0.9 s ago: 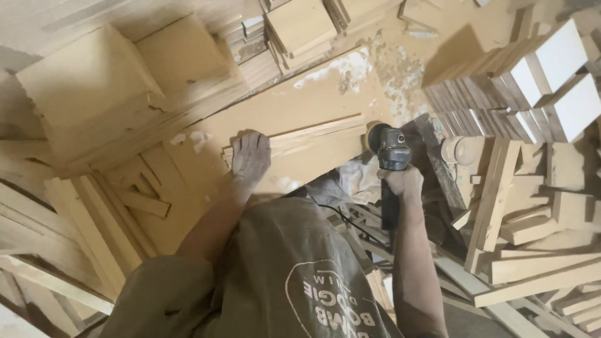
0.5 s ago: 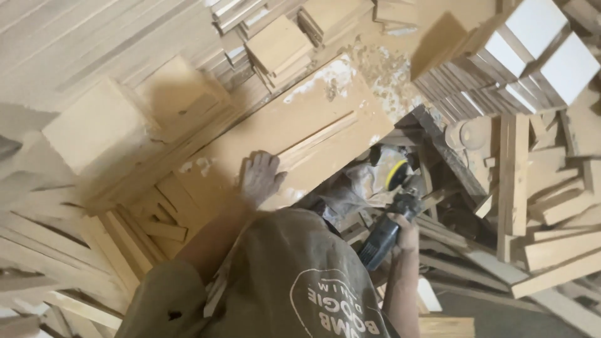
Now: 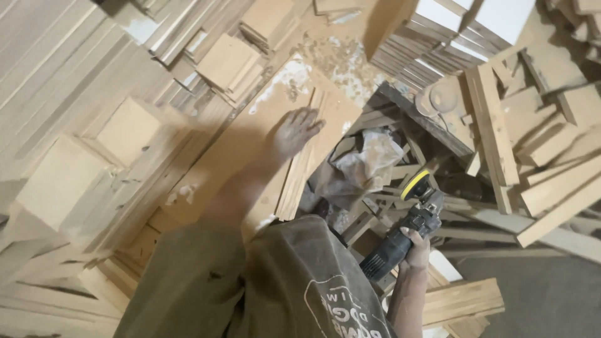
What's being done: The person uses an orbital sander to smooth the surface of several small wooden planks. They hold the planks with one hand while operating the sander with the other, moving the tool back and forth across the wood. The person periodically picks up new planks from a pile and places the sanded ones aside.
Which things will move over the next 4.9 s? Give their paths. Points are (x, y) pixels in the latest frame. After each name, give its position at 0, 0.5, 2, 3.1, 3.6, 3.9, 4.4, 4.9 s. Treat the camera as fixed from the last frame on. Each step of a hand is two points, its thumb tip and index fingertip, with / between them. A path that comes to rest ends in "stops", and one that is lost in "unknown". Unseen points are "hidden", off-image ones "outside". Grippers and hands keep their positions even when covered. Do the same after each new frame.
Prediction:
black electric sander with yellow disc: (406, 228) (400, 225) (352, 164) (361, 158) (394, 210) (417, 209) (450, 256) (441, 313)
bundle of thin wooden planks: (300, 155) (305, 143) (283, 168) (281, 168) (287, 163) (258, 179) (359, 168) (391, 161)
left hand: (307, 136)/(317, 129) (302, 162)/(293, 142) (262, 170)/(256, 173) (259, 169)/(253, 172) (283, 176)/(267, 162) (261, 187)/(247, 179) (362, 185)/(353, 167) (393, 180)/(387, 148)
right hand: (401, 226)/(407, 223) (393, 225)/(399, 218) (324, 197)/(334, 180) (357, 174)/(366, 167) (388, 199)/(389, 204) (413, 199)/(412, 201) (453, 251)/(456, 245) (442, 317)/(455, 304)

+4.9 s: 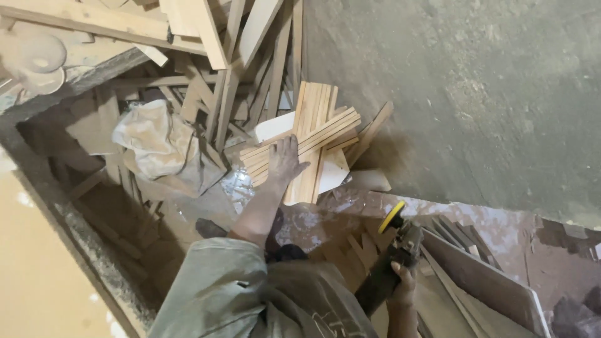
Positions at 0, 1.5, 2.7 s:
black electric sander with yellow disc: (393, 260) (182, 192) (157, 193)
bundle of thin wooden planks: (301, 146) (368, 242) hidden
left hand: (310, 162)/(293, 135) (198, 231)/(171, 224) (183, 209)/(159, 219)
right hand: (394, 263)/(399, 247) (278, 223)/(278, 216) (187, 46)/(186, 51)

